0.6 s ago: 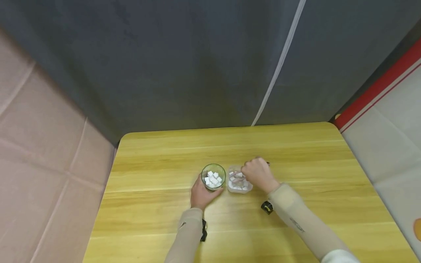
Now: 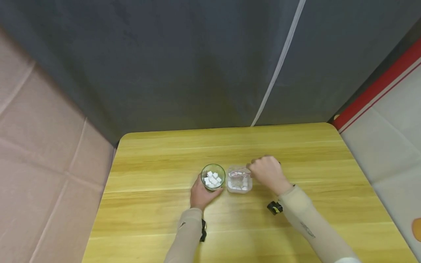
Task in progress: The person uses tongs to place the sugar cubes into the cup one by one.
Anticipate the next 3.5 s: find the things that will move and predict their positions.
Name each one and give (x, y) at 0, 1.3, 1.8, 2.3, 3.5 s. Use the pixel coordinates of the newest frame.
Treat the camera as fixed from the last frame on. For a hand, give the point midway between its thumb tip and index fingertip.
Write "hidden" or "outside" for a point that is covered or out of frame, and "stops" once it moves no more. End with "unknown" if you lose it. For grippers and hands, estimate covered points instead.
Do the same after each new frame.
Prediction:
pink tongs: (246, 171) (245, 176) (239, 176) (244, 171) (244, 174)

